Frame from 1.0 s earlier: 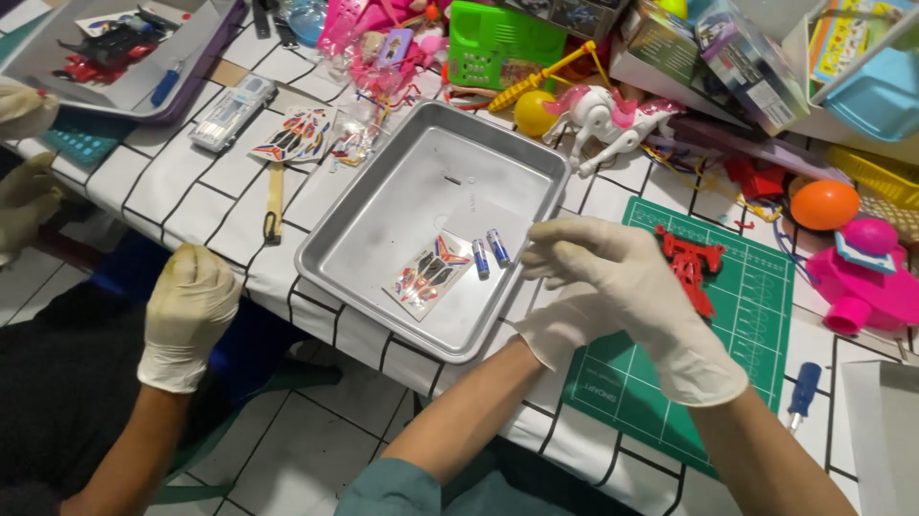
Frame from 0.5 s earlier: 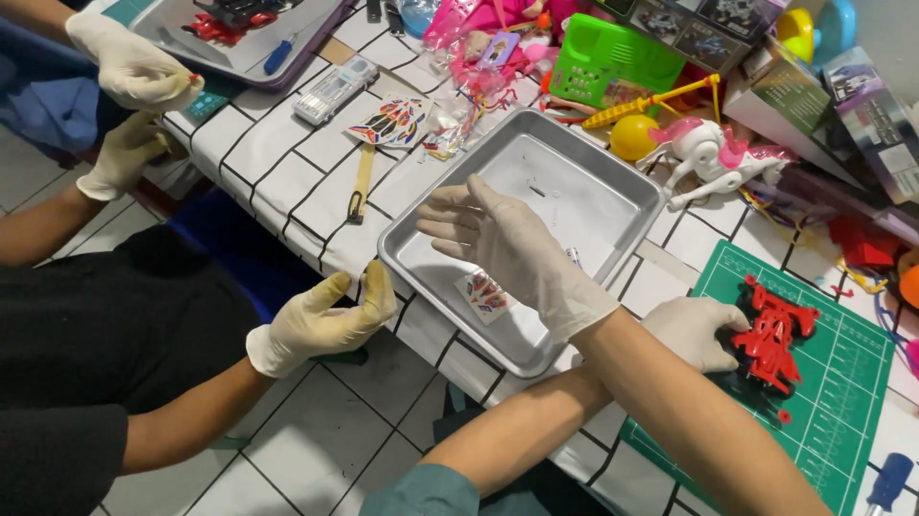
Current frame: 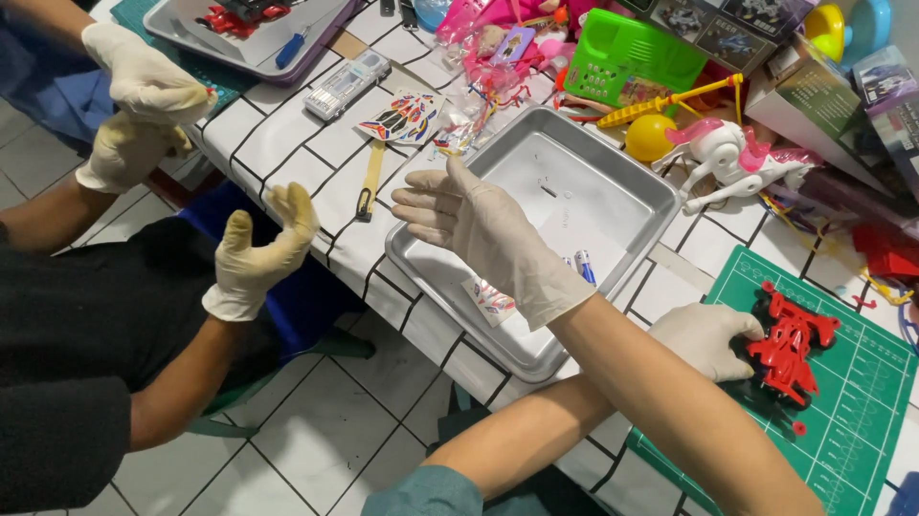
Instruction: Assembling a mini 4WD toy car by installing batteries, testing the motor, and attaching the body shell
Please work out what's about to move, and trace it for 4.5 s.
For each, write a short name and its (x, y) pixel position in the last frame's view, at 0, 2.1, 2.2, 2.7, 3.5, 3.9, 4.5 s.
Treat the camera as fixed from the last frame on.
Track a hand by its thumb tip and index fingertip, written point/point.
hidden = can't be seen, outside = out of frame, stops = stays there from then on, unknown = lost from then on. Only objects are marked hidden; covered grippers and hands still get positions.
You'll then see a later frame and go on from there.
small red guide roller: hidden hidden hidden (826, 399) (817, 395) (765, 379) (754, 385)
left hand: (743, 370)/(759, 333) (329, 98)/(335, 97) (547, 214)/(557, 204) (828, 415)/(848, 386) (823, 400)/(834, 383) (765, 376)/(772, 374) (756, 382)/(762, 378)
right hand: (452, 154)/(411, 184) (710, 237)/(701, 220) (797, 311)/(812, 285) (810, 409)/(831, 380) (806, 396)/(833, 389) (856, 406)/(879, 395) (856, 406)/(875, 392)

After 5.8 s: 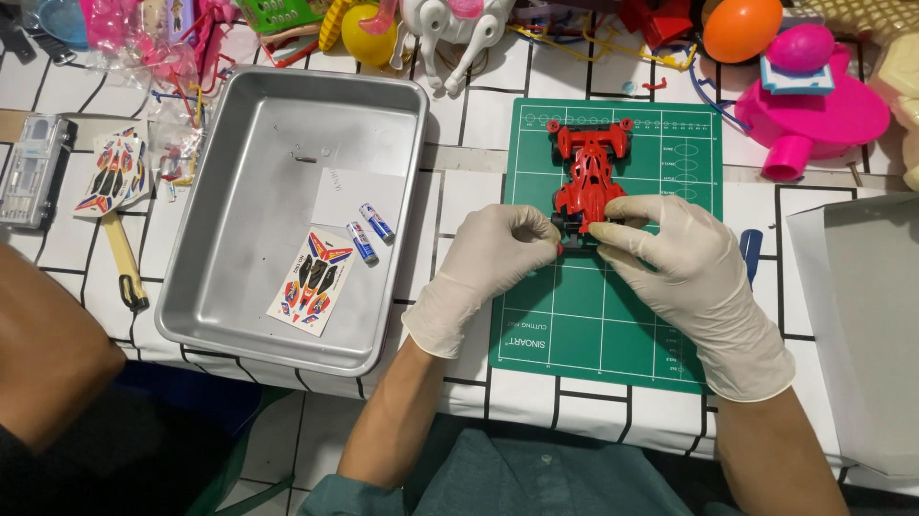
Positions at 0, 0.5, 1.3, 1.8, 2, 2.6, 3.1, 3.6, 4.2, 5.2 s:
small red guide roller: (559, 249) (557, 249) (548, 231) (549, 243) (551, 246) (556, 250) (557, 250) (556, 250) hidden hidden
left hand: (548, 249)/(556, 250) (547, 247)/(556, 250) (540, 229)/(544, 235) (539, 253)/(546, 243) (542, 254)/(555, 243) (551, 255)/(561, 248) (545, 258)/(563, 247) (541, 256)/(561, 246) (547, 257)/(561, 243) (547, 251)/(552, 242)
right hand: (600, 236)/(595, 224) (600, 237)/(594, 225) (601, 237)/(595, 225) (601, 238)/(596, 226) (601, 238)/(596, 225) (601, 238)/(596, 225) (600, 239)/(596, 225) (598, 239)/(594, 224) (566, 238)/(562, 249) (557, 236)/(556, 247)

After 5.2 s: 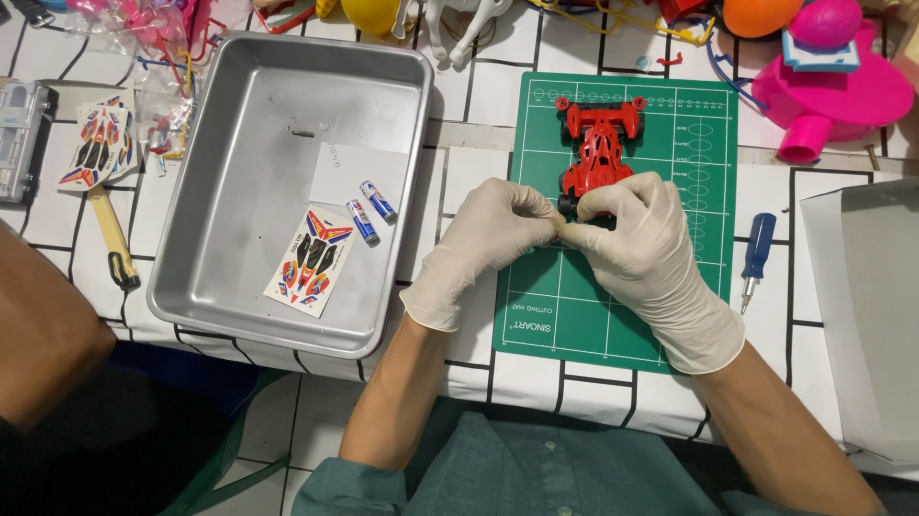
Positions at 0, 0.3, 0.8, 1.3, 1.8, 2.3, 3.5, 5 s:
blue-handled screwdriver: (755, 258) (755, 258) (755, 258) (755, 258) (755, 258) (755, 258) (755, 258) (681, 237)
tiny metal screw: hidden hidden hidden hidden hidden hidden (284, 115) (600, 271)
left hand: (555, 232)/(559, 222) (558, 229)/(561, 218) (557, 231)/(563, 221) (555, 229)/(563, 218) (550, 226)/(560, 226) (460, 221)/(469, 200) (270, 95)/(269, 86) (600, 280)/(602, 244)
right hand: (565, 217)/(565, 228) (563, 220)/(565, 229) (561, 221)/(566, 224) (564, 222)/(567, 228) (570, 222)/(570, 228) (635, 188)/(638, 194) (809, 266)/(815, 239) (677, 248)/(728, 199)

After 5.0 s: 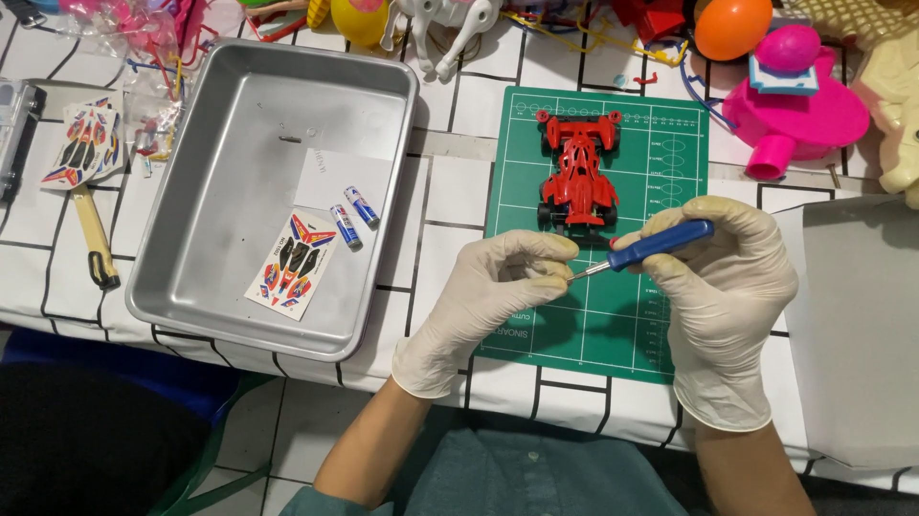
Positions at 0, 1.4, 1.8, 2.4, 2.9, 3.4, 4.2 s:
blue-handled screwdriver: (646, 248) (644, 251) (651, 245) (684, 220) (668, 222) (662, 226) (658, 228)
tiny metal screw: (570, 280) (567, 270) (569, 267) (628, 242) (620, 239) stops
left hand: (569, 288)/(573, 253) (565, 279)/(565, 241) (558, 271)/(562, 236) (596, 265)/(621, 202) (616, 267)/(625, 223) (615, 261)/(624, 223) (615, 255)/(615, 231)
right hand: (642, 258)/(688, 213) (627, 260)/(684, 213) (636, 253)/(695, 208) (673, 220)/(719, 183) (652, 224)/(693, 192) (648, 227)/(686, 196) (645, 226)/(677, 201)

